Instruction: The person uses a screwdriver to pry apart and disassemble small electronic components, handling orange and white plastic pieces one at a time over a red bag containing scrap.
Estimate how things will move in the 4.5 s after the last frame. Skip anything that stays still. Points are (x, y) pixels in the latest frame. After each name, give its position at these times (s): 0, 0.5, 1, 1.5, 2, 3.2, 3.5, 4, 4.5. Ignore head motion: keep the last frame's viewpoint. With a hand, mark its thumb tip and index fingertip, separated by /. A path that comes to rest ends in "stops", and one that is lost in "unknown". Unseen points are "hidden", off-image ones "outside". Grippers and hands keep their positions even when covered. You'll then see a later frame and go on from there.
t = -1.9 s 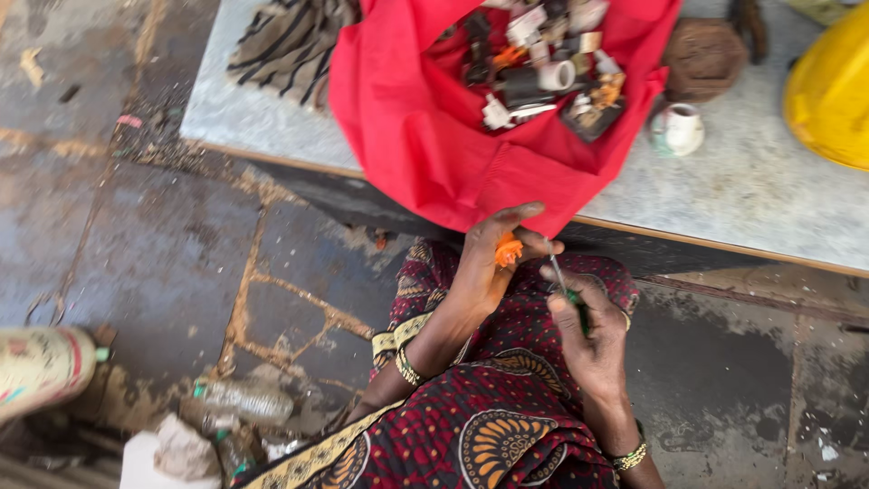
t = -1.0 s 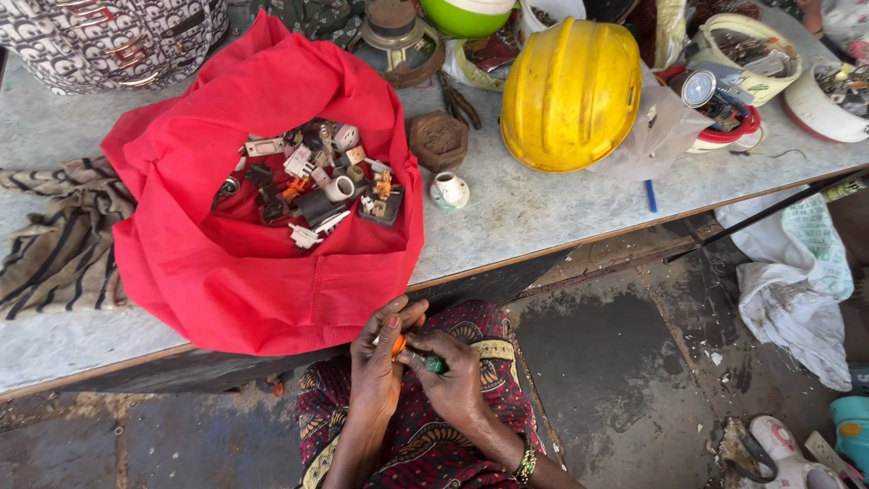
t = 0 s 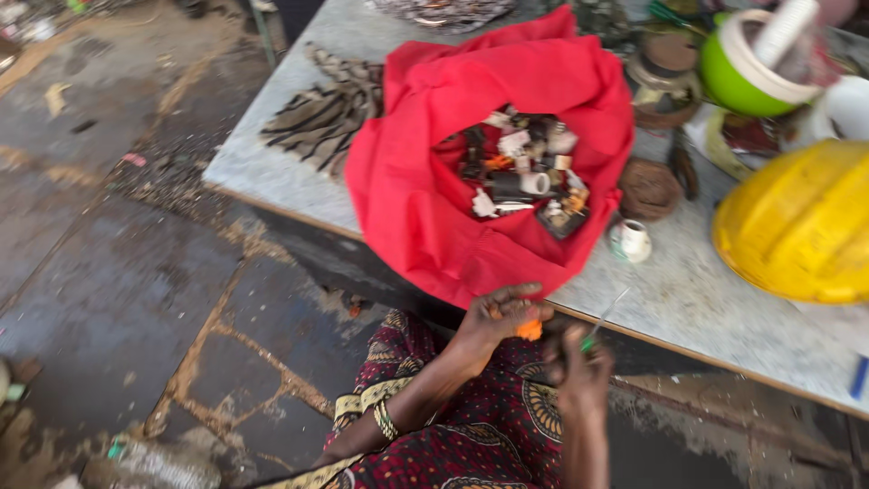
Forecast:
green-handled screwdriver: (592, 336) (659, 276) (676, 274) (670, 272) (671, 268) (667, 273) (668, 272) (663, 271) (664, 278)
orange plastic component: (530, 329) (483, 276) (465, 218) (451, 170) stops
orange plastic component: (498, 162) (498, 162) (498, 162) (498, 162) hidden (530, 172) (531, 182) (559, 209) (596, 262)
left hand: (532, 311)/(539, 288) (478, 255)/(487, 246) (509, 152)/(512, 128) (515, 143)/(511, 119) (513, 157)/(515, 131) (522, 151)/(526, 158) (522, 162)/(533, 168) (540, 190)/(555, 207) (573, 232)/(597, 249)
right hand: (570, 326)/(557, 329) (647, 286)/(676, 265) (664, 278)/(685, 263) (659, 279)/(679, 264) (660, 276)/(679, 261) (655, 281)/(675, 266) (657, 277)/(676, 264) (652, 279)/(670, 265) (654, 284)/(668, 272)

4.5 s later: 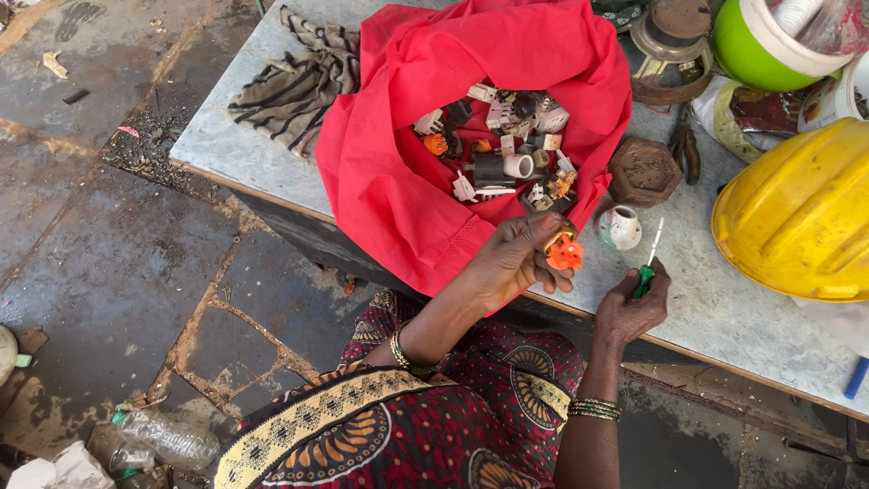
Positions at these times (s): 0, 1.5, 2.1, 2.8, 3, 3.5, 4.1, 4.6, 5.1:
green-handled screwdriver: (648, 268) (499, 339) (478, 380) (480, 373) (482, 371) (489, 370) (479, 365) (476, 360) (470, 373)
orange plastic component: (563, 251) (462, 284) (467, 282) (459, 284) (461, 285) (453, 286) (439, 283) (440, 287) (440, 298)
left hand: (543, 218)/(568, 237) (451, 244)/(473, 234) (453, 240)/(479, 239) (440, 240)/(468, 238) (441, 241)/(469, 237) (448, 260)/(476, 245) (435, 259)/(454, 230) (438, 264)/(461, 238) (441, 275)/(463, 252)
right hand: (637, 273)/(652, 262) (481, 357)/(496, 319) (491, 383)/(478, 348) (488, 378)/(481, 343) (490, 375)/(483, 343) (504, 371)/(483, 347) (481, 377)/(483, 350) (478, 378)/(478, 348) (485, 370)/(449, 355)

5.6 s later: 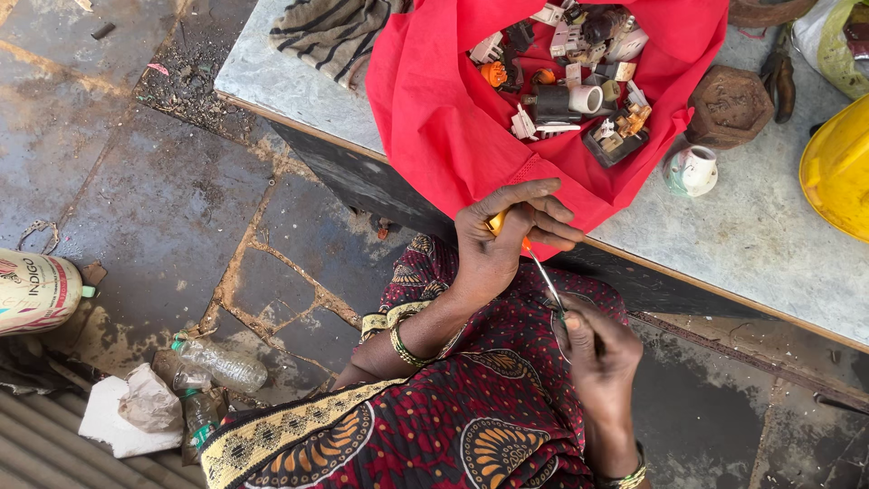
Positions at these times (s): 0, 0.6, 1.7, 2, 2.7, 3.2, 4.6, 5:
left hand: (526, 207)/(554, 184) (515, 193)/(541, 174) (527, 197)/(549, 173) (529, 203)/(548, 175) (530, 202)/(549, 173) (521, 203)/(543, 175) stops
right hand: (566, 315)/(561, 294) (570, 307)/(548, 288) (553, 310)/(531, 289) (563, 305)/(530, 296) (563, 306)/(530, 305) (564, 310)/(535, 307) (559, 315)/(554, 288) (550, 313)/(554, 286)

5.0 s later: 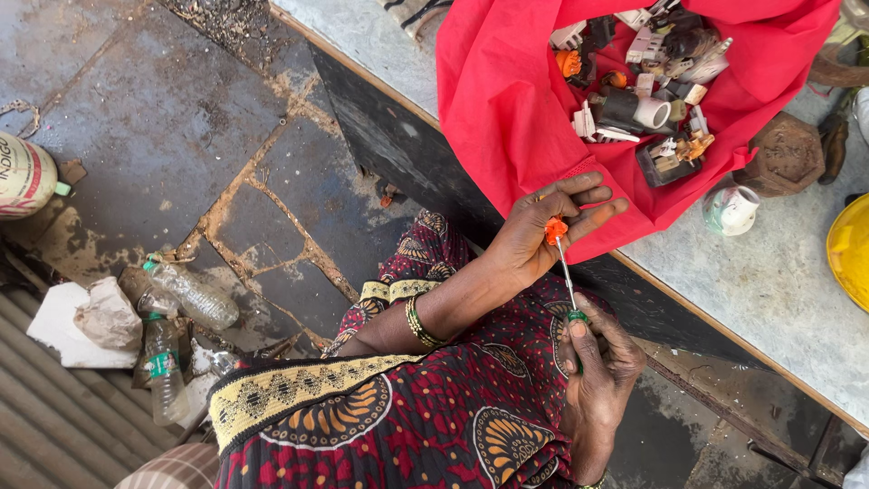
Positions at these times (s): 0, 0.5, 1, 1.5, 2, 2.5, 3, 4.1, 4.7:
green-handled screwdriver: (574, 314) (578, 316) (577, 315) (579, 319) (582, 314) (574, 317) (573, 323) (572, 297) (555, 324)
orange plastic component: (555, 230) (556, 229) (558, 230) (554, 225) (549, 219) (549, 217) (553, 234) (535, 221) (539, 235)
left hand: (573, 209)/(598, 183) (574, 210)/(594, 189) (576, 202)/(595, 190) (572, 206)/(601, 189) (573, 209)/(605, 199) (570, 208)/(600, 202) (575, 219)/(605, 216) (556, 212)/(580, 206) (558, 212)/(569, 197)
right hand: (574, 327)/(583, 300) (576, 328)/(587, 303) (579, 329)/(585, 302) (599, 323)/(581, 297) (587, 324)/(581, 301) (567, 317)/(580, 297) (599, 324)/(562, 310) (571, 313)/(579, 289) (577, 318)/(542, 303)

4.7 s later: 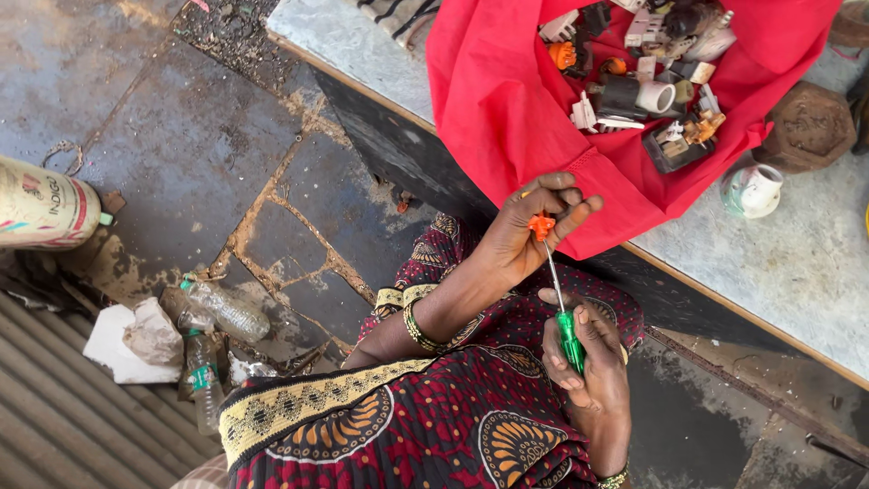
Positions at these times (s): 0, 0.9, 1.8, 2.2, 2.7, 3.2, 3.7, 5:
green-handled screwdriver: (563, 315) (561, 314) (582, 329) (578, 317) (583, 329) (593, 324) (573, 331) (568, 333)
orange plastic component: (540, 225) (542, 227) (546, 242) (540, 238) (545, 241) (547, 249) stops
left hand: (558, 201)/(568, 184) (562, 202)/(569, 190) (566, 224)/(589, 221) (558, 213)/(579, 218) (563, 216)/(584, 217) (563, 225)/(580, 216) (568, 213)/(579, 204) (569, 222)/(579, 214)
right hand: (584, 308)/(549, 295) (583, 308)/(546, 298) (595, 333)/(583, 310) (572, 332)/(587, 306) (604, 325)/(564, 318) (572, 324)/(595, 300) (578, 338)/(562, 304) (584, 335)/(556, 307)

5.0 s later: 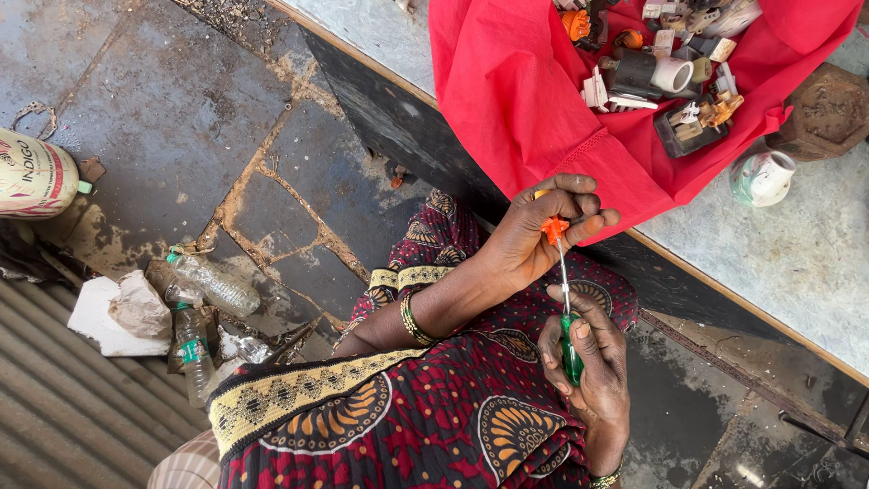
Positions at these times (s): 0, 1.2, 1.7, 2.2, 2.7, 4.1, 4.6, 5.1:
green-handled screwdriver: (568, 318) (576, 304) (571, 283) (548, 306) (559, 306) (548, 299) (546, 299) (553, 308)
orange plastic component: (554, 228) (538, 218) (536, 209) (537, 210) (542, 214) (541, 208) (539, 210) (540, 217)
left hand: (573, 203)/(583, 194) (560, 201)/(583, 184) (553, 189)/(576, 173) (558, 191)/(571, 165) (562, 192)/(578, 163) (563, 178)/(586, 157) (561, 181)/(585, 160) (563, 192)/(588, 170)
right hand: (584, 321)/(556, 291) (574, 317)/(576, 283) (573, 297)/(578, 269) (560, 307)/(537, 287) (562, 308)/(551, 286) (559, 300)/(539, 283) (549, 303)/(539, 282) (572, 308)/(540, 297)

